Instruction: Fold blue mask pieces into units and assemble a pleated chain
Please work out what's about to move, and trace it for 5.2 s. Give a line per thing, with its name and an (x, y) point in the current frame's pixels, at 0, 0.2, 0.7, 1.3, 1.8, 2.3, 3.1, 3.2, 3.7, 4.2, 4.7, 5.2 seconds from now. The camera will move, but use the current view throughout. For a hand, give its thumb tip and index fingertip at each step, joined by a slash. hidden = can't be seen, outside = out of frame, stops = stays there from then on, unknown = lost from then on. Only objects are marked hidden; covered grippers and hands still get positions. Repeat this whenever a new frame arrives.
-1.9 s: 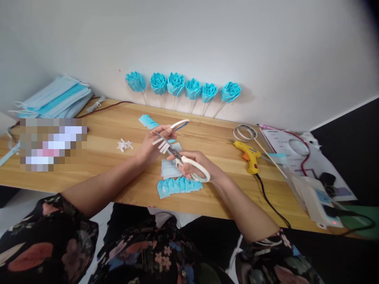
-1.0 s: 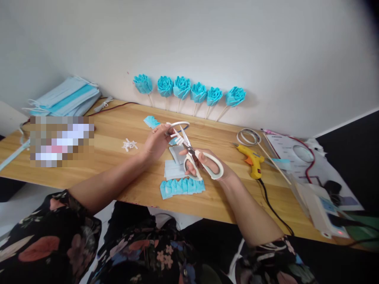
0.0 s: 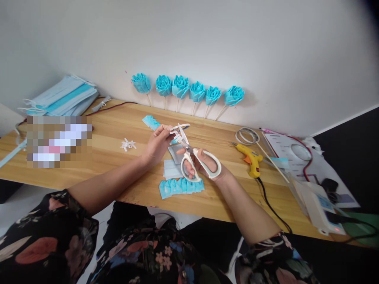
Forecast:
left hand: (173, 127)/(169, 134) (173, 127)/(170, 134) (178, 131)/(177, 133) (175, 129)/(174, 132) (172, 124)/(169, 131) (170, 120)/(168, 130) (174, 125)/(171, 134) (174, 125)/(171, 134) (179, 131)/(180, 135) (171, 125)/(168, 132) (172, 122)/(166, 134) (175, 125)/(171, 134)
right hand: (199, 148)/(178, 155) (199, 148)/(178, 154) (200, 148)/(180, 152) (198, 152)/(179, 155) (202, 151)/(179, 155) (198, 153)/(179, 158) (193, 151)/(177, 155) (192, 150)/(177, 155) (193, 152)/(177, 154) (204, 161)/(179, 154) (197, 154)/(179, 156) (194, 153)/(179, 155)

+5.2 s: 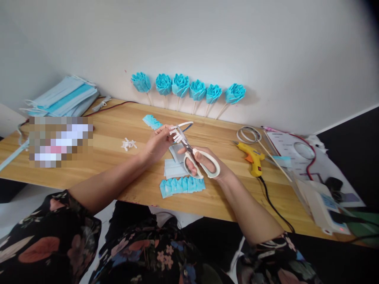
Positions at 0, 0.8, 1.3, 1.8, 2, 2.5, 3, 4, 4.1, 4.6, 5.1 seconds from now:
white-handled scissors: (192, 153) (194, 152) (198, 153) (303, 194) (282, 210) (228, 188) (226, 205) (226, 159) (226, 163) (217, 169) (217, 169)
thin white tape roll: (182, 128) (182, 125) (180, 122) (207, 137) (213, 139) stops
left hand: (176, 124)/(171, 133) (172, 126)/(171, 132) (178, 129)/(176, 132) (207, 146)/(207, 145) (215, 148)/(219, 141) (212, 186)/(220, 175) (200, 198)/(210, 186) (194, 190)/(199, 193) (195, 191)/(199, 194) (188, 152)/(187, 157) (166, 125)/(168, 130)
right hand: (195, 153)/(180, 155) (194, 150)/(179, 154) (192, 159)/(182, 148) (279, 170)/(263, 156) (277, 182)/(257, 176) (232, 176)/(224, 172) (239, 185)/(237, 184) (237, 158)/(235, 166) (237, 161)/(235, 167) (234, 155)/(230, 153) (185, 156)/(186, 159)

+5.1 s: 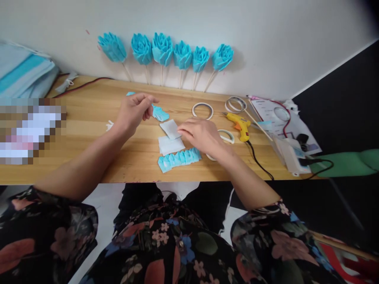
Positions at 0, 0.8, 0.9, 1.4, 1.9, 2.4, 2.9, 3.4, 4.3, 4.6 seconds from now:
blue and white mask piece: (171, 129) (177, 110) (175, 114) (165, 114) (163, 115) (164, 115) (164, 114) (166, 115) (171, 110) (171, 109)
left hand: (153, 99)/(157, 105) (172, 106)/(182, 128) (170, 104)/(180, 124) (168, 115)/(171, 112) (169, 117)/(168, 111) (169, 118)/(168, 112) (173, 117)/(171, 107) (172, 120)/(172, 106) (168, 115)/(164, 120) (168, 116)/(164, 121)
right hand: (178, 131)/(179, 134) (186, 115)/(184, 119) (184, 118)/(181, 122) (182, 118)/(176, 109) (172, 119)/(175, 120) (173, 120)/(175, 121) (174, 119)/(177, 122) (172, 119)/(177, 125) (177, 114)/(183, 121) (177, 114)/(183, 121)

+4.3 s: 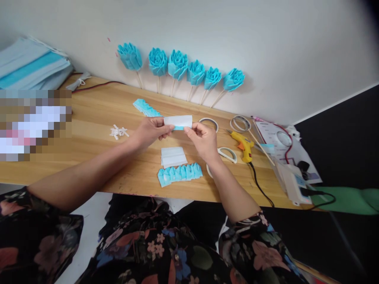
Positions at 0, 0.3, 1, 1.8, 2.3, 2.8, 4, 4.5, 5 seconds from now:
blue and white mask piece: (178, 122) (179, 122) (180, 121) (176, 124) (177, 123) (180, 146) (180, 143) (181, 145) (173, 124)
left hand: (175, 128)/(170, 132) (174, 128)/(170, 133) (182, 128)/(176, 133) (176, 129)/(173, 134) (178, 129)/(176, 131) (175, 146)/(182, 148) (173, 139)/(175, 143) (174, 141)/(175, 145) (174, 126)/(175, 127)
right hand: (184, 128)/(189, 135) (184, 128)/(189, 135) (181, 131)/(183, 129) (182, 134)/(176, 135) (180, 133)/(176, 136) (197, 119)/(189, 118) (191, 124)/(187, 124) (194, 127)/(190, 134) (194, 123)/(188, 125)

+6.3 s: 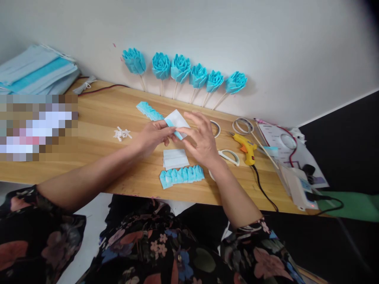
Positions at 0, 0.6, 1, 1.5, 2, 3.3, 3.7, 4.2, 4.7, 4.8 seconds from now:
blue and white mask piece: (177, 124) (178, 124) (179, 123) (179, 124) (183, 125) (186, 133) (184, 137) (180, 137) stops
left hand: (179, 130)/(177, 132) (180, 127)/(177, 133) (179, 126)/(177, 130) (178, 133)/(179, 131) (182, 132)/(182, 130) (182, 132)/(176, 140) (182, 135)/(178, 141) (180, 131)/(175, 137) stops
right hand: (186, 136)/(175, 132) (182, 135)/(180, 136) (183, 134)/(181, 134) (182, 133)/(183, 134) (185, 131)/(188, 116) (183, 132)/(182, 128) (185, 131)/(184, 131) (189, 136)/(180, 137) (186, 134)/(179, 131) (189, 130)/(181, 128)

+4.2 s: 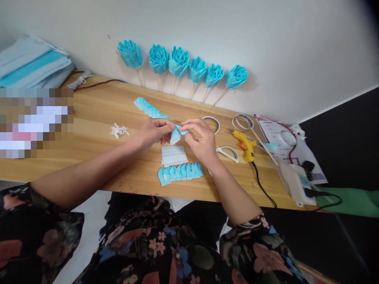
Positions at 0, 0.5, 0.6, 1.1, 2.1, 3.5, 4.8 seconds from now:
left hand: (179, 127)/(173, 134) (179, 127)/(174, 132) (179, 127)/(174, 132) (179, 129)/(175, 134) (180, 133)/(179, 141) (180, 132)/(176, 139) (181, 127)/(174, 133)
right hand: (188, 132)/(179, 133) (185, 130)/(177, 127) (188, 126)/(179, 124) (176, 131)/(180, 140) (182, 128)/(190, 138) stops

